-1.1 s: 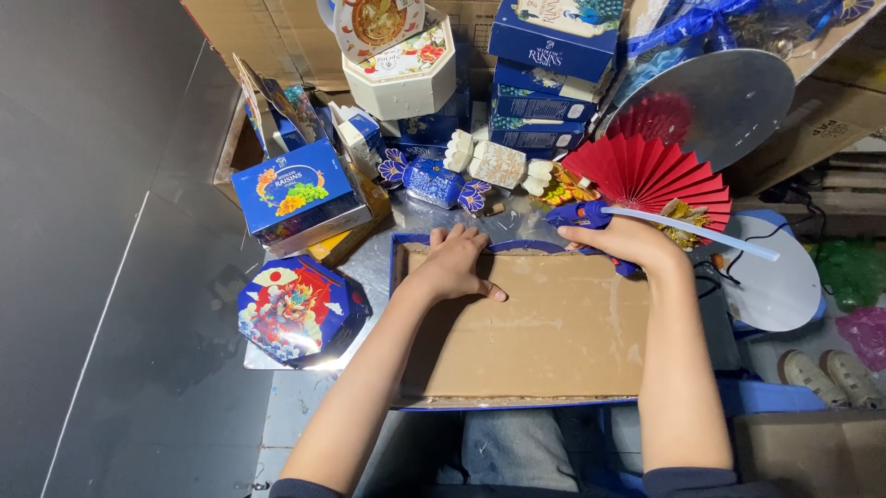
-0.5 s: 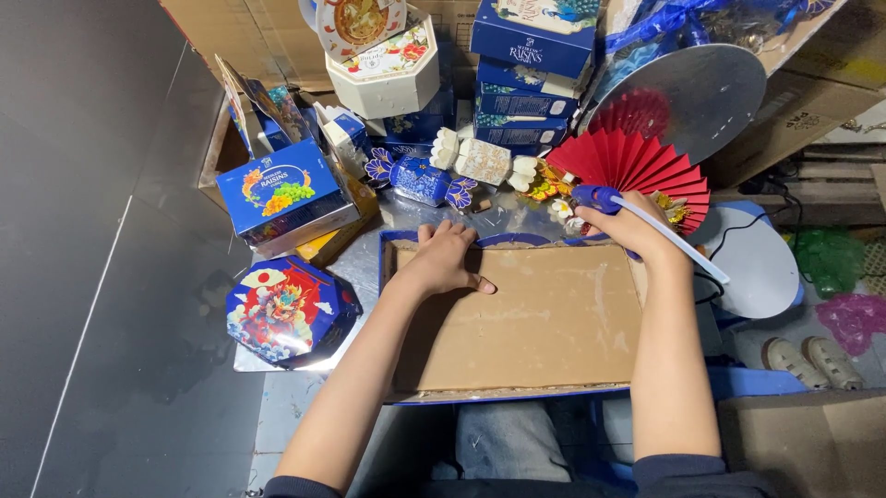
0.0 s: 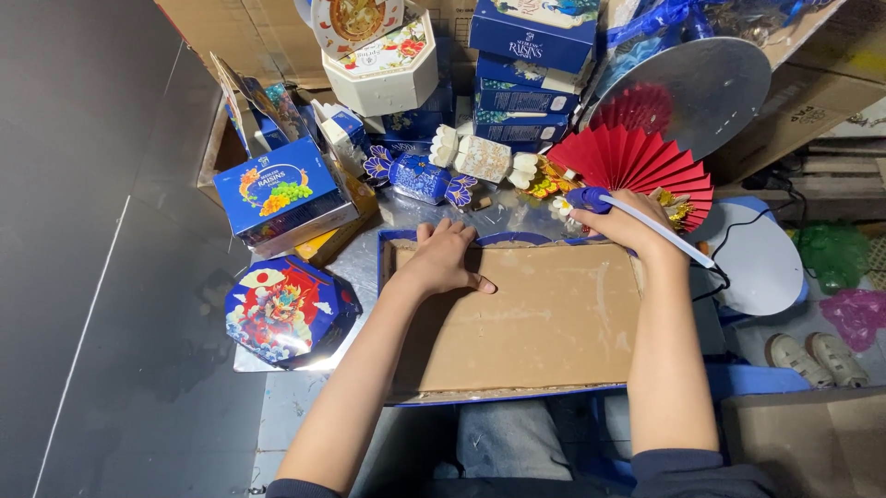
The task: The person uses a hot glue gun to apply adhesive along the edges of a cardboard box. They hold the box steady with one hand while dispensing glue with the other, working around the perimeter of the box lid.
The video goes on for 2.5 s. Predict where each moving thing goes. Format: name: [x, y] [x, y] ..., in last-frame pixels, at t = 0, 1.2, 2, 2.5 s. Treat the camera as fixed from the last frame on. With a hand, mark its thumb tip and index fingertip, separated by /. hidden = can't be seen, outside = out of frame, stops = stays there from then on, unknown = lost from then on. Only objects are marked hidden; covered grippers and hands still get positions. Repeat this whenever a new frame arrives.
blue hot glue gun: [592, 201] [547, 205] [571, 200] [571, 200]
left hand: [490, 294]/[470, 248] [490, 293]/[473, 246] [491, 293]/[473, 244] [494, 293]/[483, 233]
right hand: [572, 215]/[594, 237] [527, 220]/[525, 205] [550, 216]/[567, 242] [551, 210]/[573, 231]

